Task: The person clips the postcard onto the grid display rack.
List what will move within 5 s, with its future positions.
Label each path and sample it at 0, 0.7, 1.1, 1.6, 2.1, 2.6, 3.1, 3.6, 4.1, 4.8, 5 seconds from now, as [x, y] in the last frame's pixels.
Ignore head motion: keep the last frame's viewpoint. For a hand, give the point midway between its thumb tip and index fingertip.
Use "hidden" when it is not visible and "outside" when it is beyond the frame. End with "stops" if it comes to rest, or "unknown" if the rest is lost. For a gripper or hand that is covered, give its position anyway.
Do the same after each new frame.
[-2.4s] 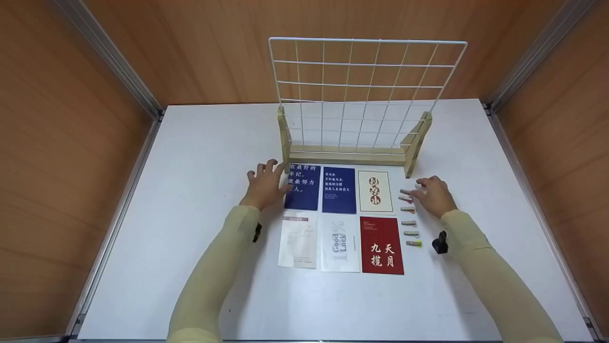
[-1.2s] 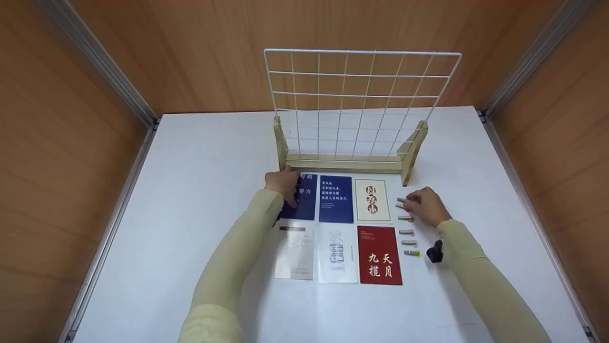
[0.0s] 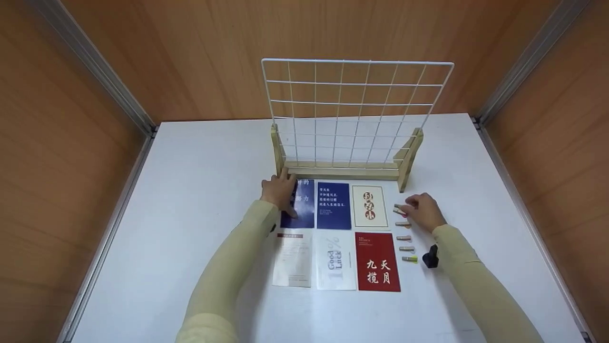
wooden clip with pale pink decoration: [399, 206] [399, 207] [398, 206] [400, 203] [407, 200] [410, 205] stops
left hand: [292, 198] [292, 195] [293, 195] [294, 196] [294, 197] [292, 195] [290, 191] [288, 188] [287, 183] stops
right hand: [400, 205] [399, 206] [399, 207] [400, 206] [406, 202] [409, 201] stops

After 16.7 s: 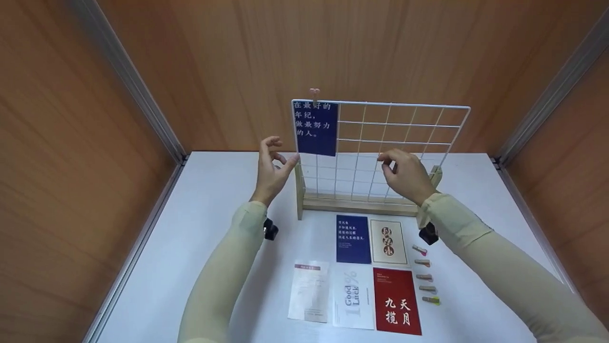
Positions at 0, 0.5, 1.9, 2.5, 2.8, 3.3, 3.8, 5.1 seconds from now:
left hand: [284, 148] [292, 163] [326, 192] [337, 199] [341, 202] [343, 212] [346, 218] [343, 227]
right hand: [377, 163] [382, 174] [408, 205] [415, 224] [416, 234] [416, 244] stops

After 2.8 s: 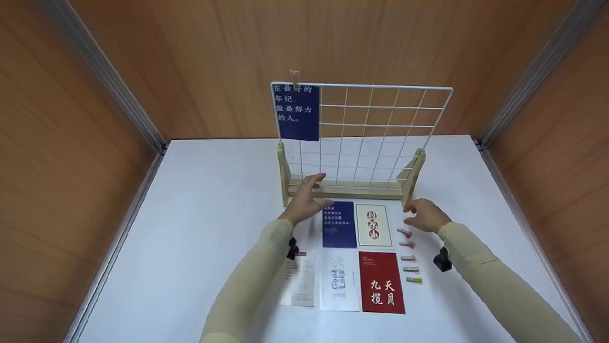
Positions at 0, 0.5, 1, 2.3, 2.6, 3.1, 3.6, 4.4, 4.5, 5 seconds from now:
left hand: [325, 188] [328, 197] [331, 203] [328, 213] [330, 212] [327, 210] [324, 204] [324, 199] stops
right hand: [400, 217] [400, 227] [401, 233] [403, 229] stops

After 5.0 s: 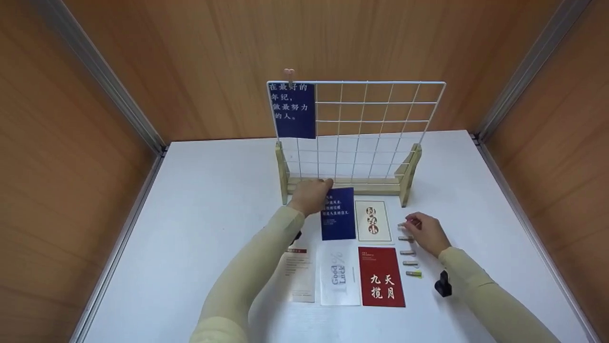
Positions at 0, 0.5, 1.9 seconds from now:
navy postcard with small white text: [338, 213] [340, 211] [342, 181]
left hand: [323, 193] [326, 192] [330, 165]

